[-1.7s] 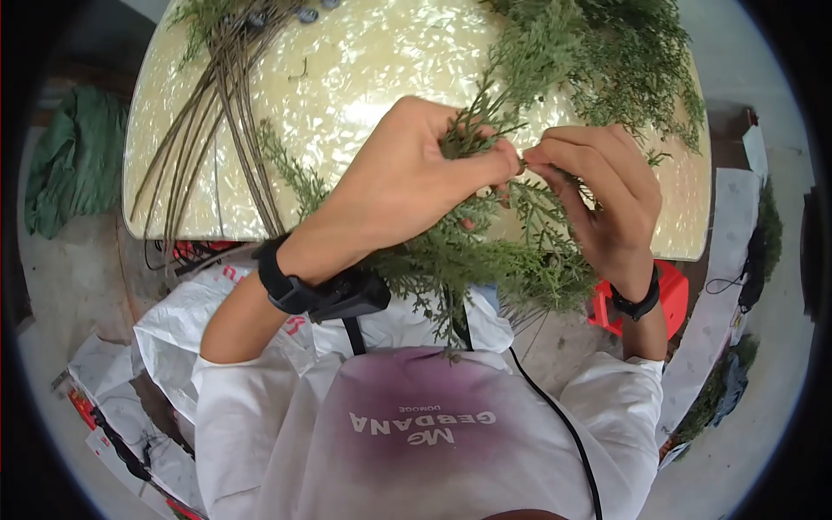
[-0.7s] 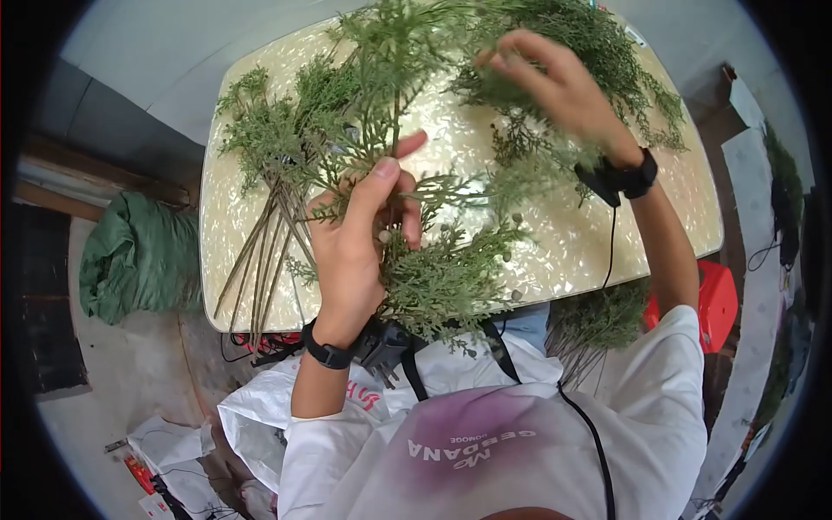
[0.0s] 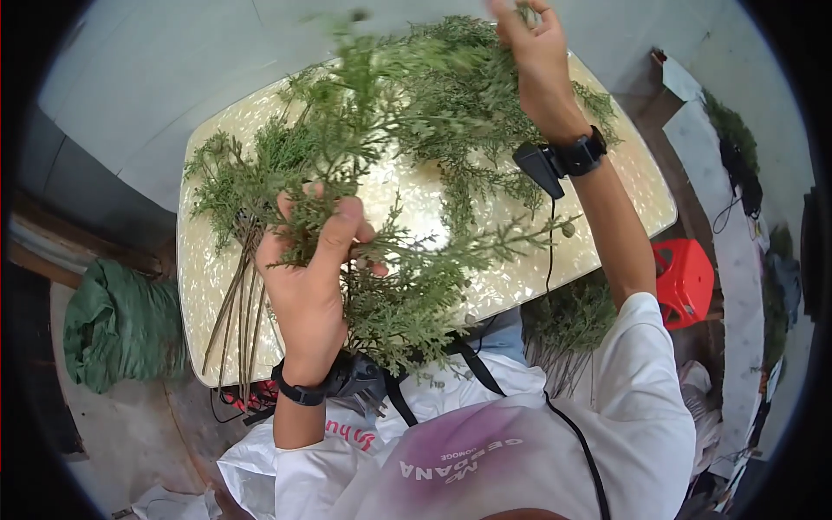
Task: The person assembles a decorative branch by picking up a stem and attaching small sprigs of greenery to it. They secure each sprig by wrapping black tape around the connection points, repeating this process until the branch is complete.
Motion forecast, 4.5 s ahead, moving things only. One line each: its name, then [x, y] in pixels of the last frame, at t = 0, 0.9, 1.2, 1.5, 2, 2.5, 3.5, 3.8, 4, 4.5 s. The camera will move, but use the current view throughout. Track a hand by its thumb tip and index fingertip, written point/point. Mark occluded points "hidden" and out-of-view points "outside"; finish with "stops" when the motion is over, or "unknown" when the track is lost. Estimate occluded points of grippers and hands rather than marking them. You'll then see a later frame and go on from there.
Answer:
leafy artificial cypress branch: [370, 221] [409, 249] [395, 372] [406, 331] [388, 336] [407, 359] [443, 277] [449, 274] [449, 273] [455, 282]
green cypress sprig: [468, 52] [500, 102] [488, 126] [472, 158] [434, 232] [454, 221] [494, 199] [505, 193] [502, 190] [514, 216]
left hand: [342, 208]/[331, 188] [393, 258]/[389, 241] [313, 265]/[343, 267] [324, 229]/[358, 258] [309, 223]/[345, 226] [327, 251]/[347, 236] [429, 264]/[427, 261] [442, 261]/[439, 263] [448, 262]/[444, 265] [457, 271]/[453, 278]
right hand: outside/[502, 8] [506, 89]/[515, 80] [448, 136]/[460, 126] [454, 151]/[469, 146] [417, 252]/[420, 237] [428, 281]/[411, 253] [459, 256]/[460, 238] [465, 252]/[467, 235] [471, 248]/[472, 233] [485, 262]/[475, 252]

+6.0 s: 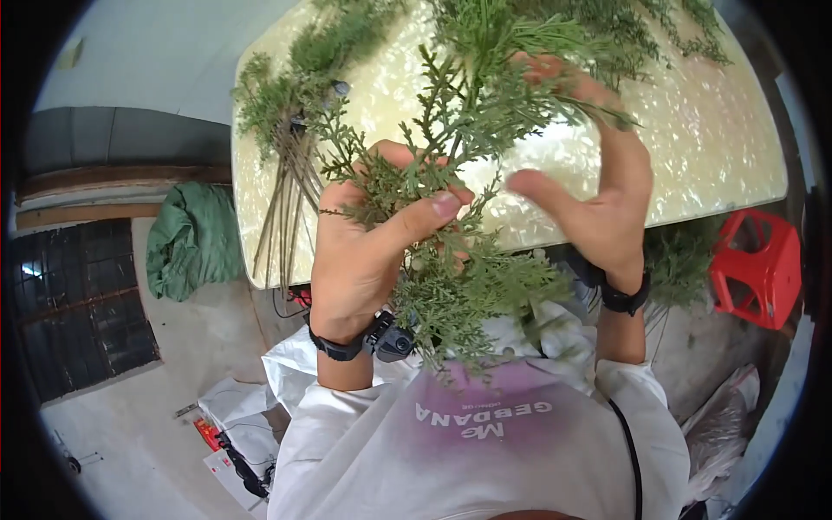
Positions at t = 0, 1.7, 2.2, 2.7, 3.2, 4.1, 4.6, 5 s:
leafy artificial cypress branch: [449, 195] [802, 254] [753, 298] hidden hidden hidden hidden hidden
three-pronged brown stem with black tag: hidden hidden hidden [277, 181] [230, 143] [315, 142] [349, 151] [353, 173]
green cypress sprig: [703, 25] [703, 25] [703, 25] [703, 25] [703, 25] hidden [520, 47] [509, 58]

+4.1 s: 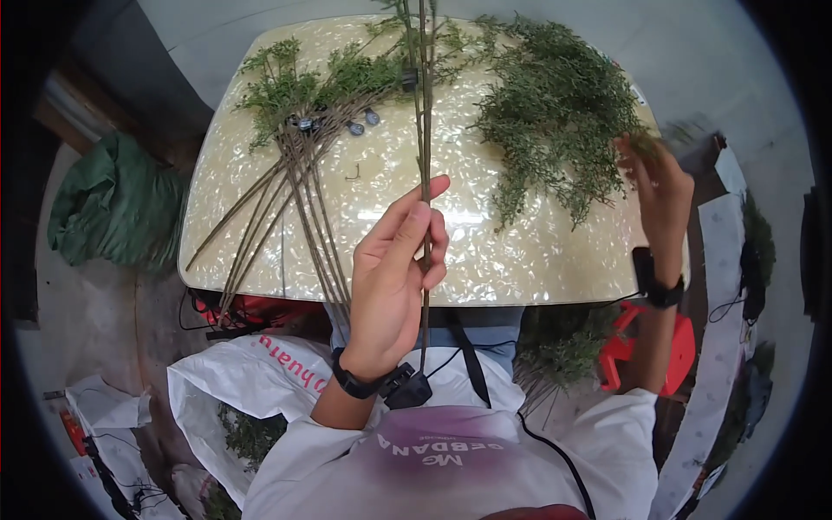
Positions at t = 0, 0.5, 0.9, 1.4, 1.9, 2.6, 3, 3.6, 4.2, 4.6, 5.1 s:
three-pronged brown stem with black tag: [425, 156] [452, 179] [450, 198] [461, 206] [461, 205] [459, 202] [457, 203] [437, 202] [442, 199] [444, 192] [389, 163]
green cypress sprig: [670, 134] [519, 148] [506, 153] [517, 161] [518, 160] [521, 160] [518, 164] [496, 166] [501, 173] [501, 169] [422, 159]
left hand: [422, 205]/[443, 179] [450, 214]/[458, 194] [454, 232]/[447, 206] [462, 239]/[450, 214] [465, 237]/[456, 214] [463, 235]/[455, 216] [461, 236]/[455, 216] [443, 229]/[443, 214] [445, 223]/[448, 214] [448, 215]/[451, 208] [393, 179]/[395, 175]
right hand: [627, 159]/[625, 146] [508, 171]/[493, 165] [482, 191]/[464, 194] [489, 196]/[477, 199] [489, 194]/[482, 199] [485, 195]/[483, 196] [477, 199]/[472, 197] [459, 202]/[452, 197] [464, 204]/[455, 198] [462, 199]/[458, 191] [532, 153]/[528, 143]

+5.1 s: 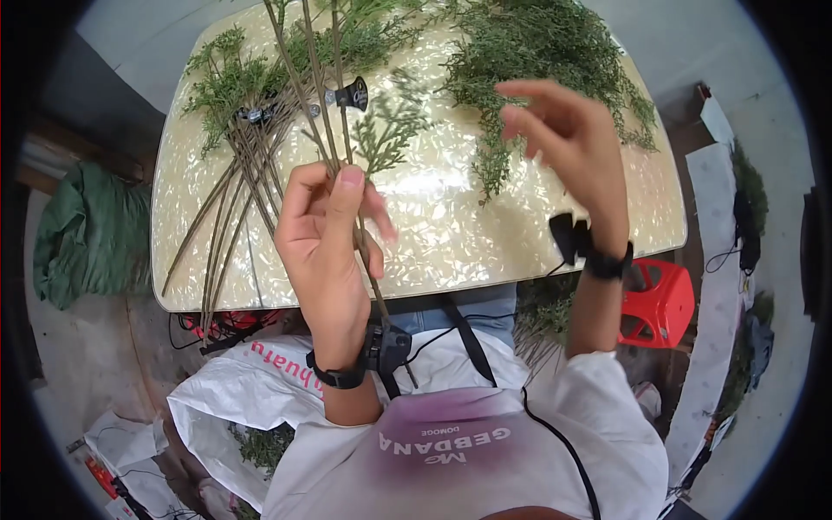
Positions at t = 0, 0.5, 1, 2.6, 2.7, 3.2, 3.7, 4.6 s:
three-pronged brown stem with black tag: [338, 149] [341, 139] [364, 152] [396, 169] stops
green cypress sprig: [387, 133] [391, 130] [453, 183] [512, 222] [513, 222] [518, 221] [523, 228] [521, 243]
green cypress sprig: hidden [454, 83] [566, 89] [511, 145] [511, 146] [517, 149] [512, 151] [517, 157]
left hand: [345, 168]/[349, 162] [352, 160]/[354, 151] [385, 182]/[385, 171] [406, 191]/[417, 180] [405, 198]/[416, 185] [411, 194]/[421, 176] [407, 195]/[420, 179] [416, 196]/[428, 194]
right hand: [510, 113]/[505, 103] [463, 87]/[482, 78] [597, 86]/[592, 51] [482, 190]/[445, 133] [474, 198]/[443, 141] [474, 193]/[449, 136] [474, 166]/[458, 147] [476, 182]/[468, 164]

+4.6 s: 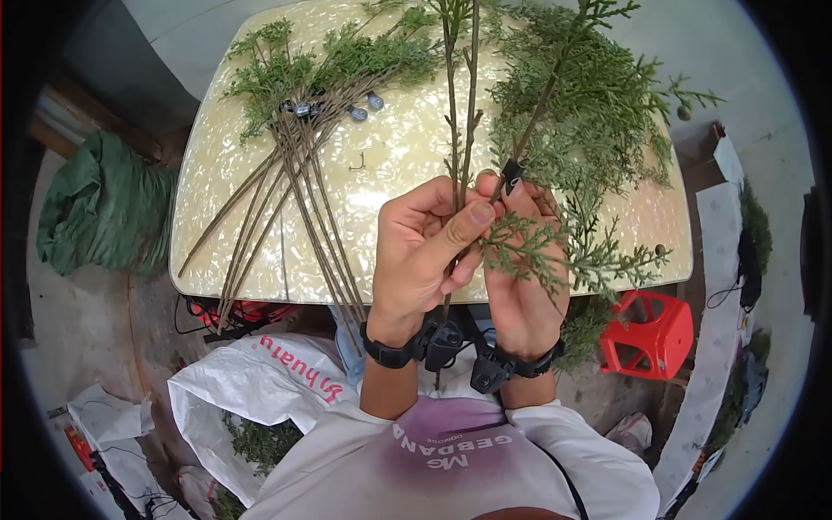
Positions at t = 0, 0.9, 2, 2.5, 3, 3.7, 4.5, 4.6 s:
three-pronged brown stem with black tag: [464, 182] [348, 162] [297, 203] [376, 188] [408, 165] [411, 171] [416, 159] [412, 155]
green cypress sprig: [566, 256] [410, 162] [363, 199] [340, 178] [344, 168] [364, 152] stops
green cypress sprig: [566, 182] [456, 130] [364, 153] hidden hidden hidden hidden hidden
green cypress sprig: hidden hidden [582, 186] [530, 132] [544, 126] [553, 167] [541, 191] [536, 188]
left hand: [480, 206]/[487, 206] [342, 181]/[343, 148] [305, 204]/[331, 205] [406, 214]/[386, 188] [418, 209]/[402, 184] [438, 191]/[425, 173] [435, 186]/[421, 172] [434, 183]/[420, 169]
right hand: [529, 200]/[522, 184] [529, 188]/[532, 178] [567, 221]/[552, 150] [450, 165]/[482, 80] [464, 161]/[488, 81] [458, 162]/[520, 99] [446, 171]/[513, 134] [446, 171]/[511, 137]

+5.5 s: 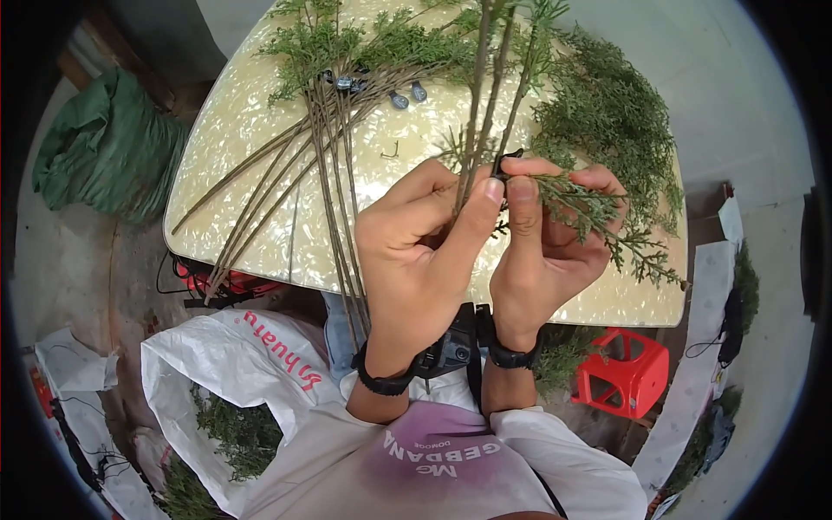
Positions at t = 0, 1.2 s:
three-pronged brown stem with black tag: [476, 159] [491, 188]
green cypress sprig: [601, 218] [627, 215]
left hand: [493, 191]/[488, 201] [516, 217]/[509, 189]
right hand: [519, 182]/[577, 167] [539, 206]/[624, 179]

